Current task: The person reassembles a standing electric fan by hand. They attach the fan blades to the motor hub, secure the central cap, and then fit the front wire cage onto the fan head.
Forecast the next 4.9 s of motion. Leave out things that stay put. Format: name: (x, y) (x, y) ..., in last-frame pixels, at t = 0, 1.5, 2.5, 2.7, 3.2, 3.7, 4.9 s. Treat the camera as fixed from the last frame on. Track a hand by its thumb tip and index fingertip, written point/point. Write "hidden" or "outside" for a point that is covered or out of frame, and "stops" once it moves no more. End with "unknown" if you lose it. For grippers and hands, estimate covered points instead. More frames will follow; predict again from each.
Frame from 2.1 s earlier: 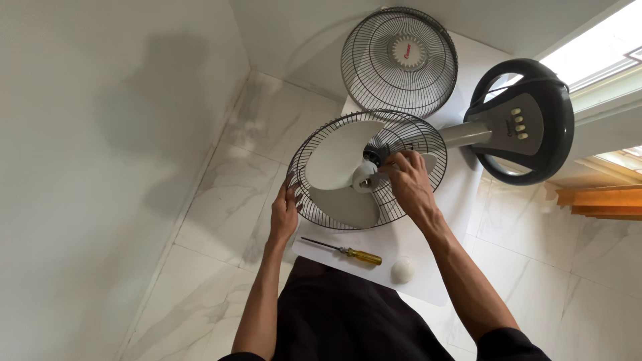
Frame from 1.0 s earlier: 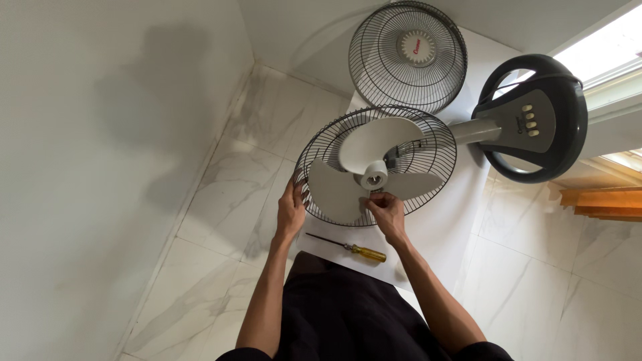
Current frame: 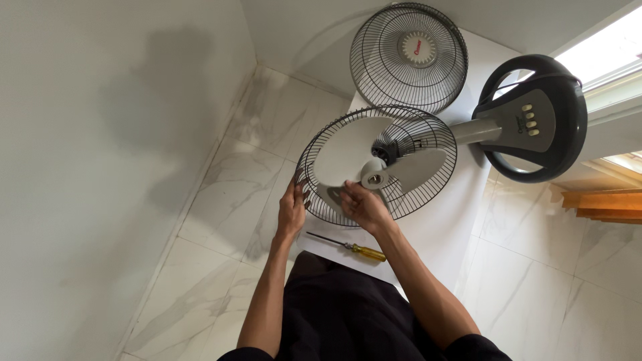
white three-blade fan propeller: (373, 176) (373, 178) (374, 177) (374, 178) (377, 179) (385, 170) (385, 170)
left hand: (296, 185)/(298, 171) (295, 189)/(298, 176) (296, 186)/(299, 173) (297, 186)/(299, 173) (298, 187)/(300, 174) (308, 207)/(293, 192) (360, 261)/(354, 240)
right hand: (350, 183)/(347, 186) (398, 176)/(392, 168) (368, 200)/(372, 201) (360, 198)/(363, 203) (372, 201)/(382, 197) (393, 234)/(406, 218) (404, 256)/(411, 240)

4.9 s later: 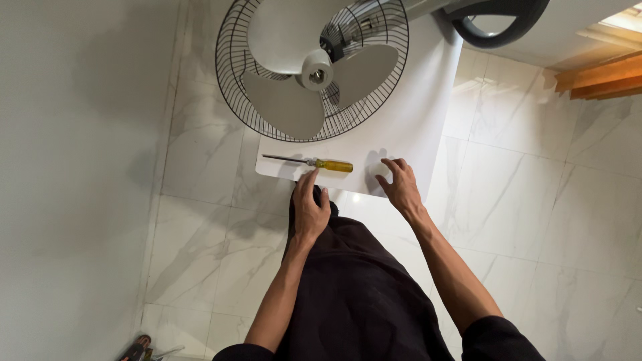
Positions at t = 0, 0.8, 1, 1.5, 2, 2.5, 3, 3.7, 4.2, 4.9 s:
round white plastic hub cap: (385, 172) (375, 189) (370, 188) (372, 192) (372, 190) (368, 192) (356, 183) (332, 155) (337, 123) (336, 126)
left hand: (326, 189)/(316, 169) (361, 193)/(369, 185) (359, 191)/(362, 182) (365, 198)/(362, 184) (362, 194)/(362, 183) (357, 199)/(354, 192) (343, 195)/(346, 192) (319, 165)/(322, 164) (244, 130)/(211, 118) (243, 132)/(241, 119)
right hand: (376, 177)/(382, 159) (375, 201)/(379, 177) (387, 201)/(388, 173) (389, 190)/(381, 181) (391, 189)/(381, 183) (386, 197)/(381, 191) (362, 205)/(372, 159) (330, 170)/(330, 141) (331, 133)/(347, 120) (334, 139)/(348, 126)

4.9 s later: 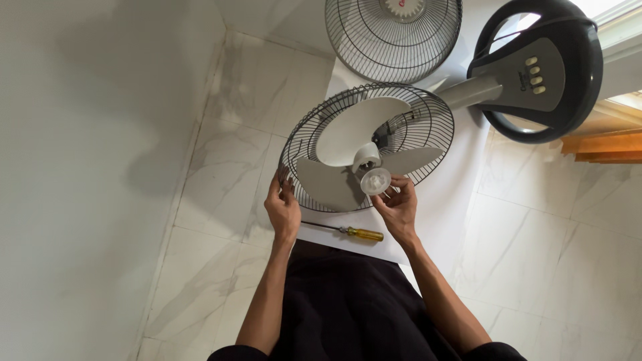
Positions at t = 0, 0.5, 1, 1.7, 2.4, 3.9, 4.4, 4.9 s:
round white plastic hub cap: (375, 182) (375, 180) (368, 171) stops
right hand: (373, 194)/(388, 184) (372, 192)/(385, 178) (364, 182)/(378, 167) (364, 181)/(377, 168) (363, 180)/(375, 168) (362, 174)/(373, 161) (367, 177)/(373, 162) (366, 181)/(368, 164)

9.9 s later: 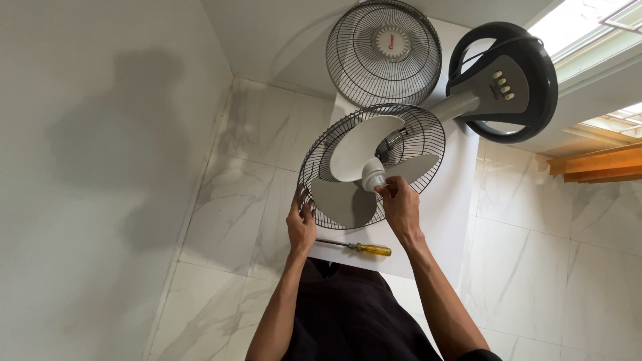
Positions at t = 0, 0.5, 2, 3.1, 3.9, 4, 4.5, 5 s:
right hand: (378, 187)/(387, 180) (377, 189)/(382, 177) (376, 188)/(386, 185) (376, 192)/(376, 179) (377, 187)/(389, 183) (377, 187)/(388, 184) (376, 194)/(383, 178) (375, 195)/(375, 182)

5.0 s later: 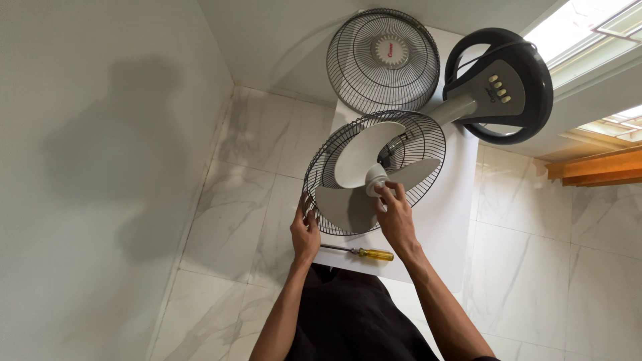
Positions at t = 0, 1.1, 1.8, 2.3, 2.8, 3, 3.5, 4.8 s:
right hand: (376, 200)/(375, 187) (375, 196)/(387, 189) (376, 192)/(390, 187) (376, 195)/(388, 192) (379, 198)/(386, 188) (384, 200)/(384, 187) (384, 193)/(384, 184) (381, 193)/(392, 190)

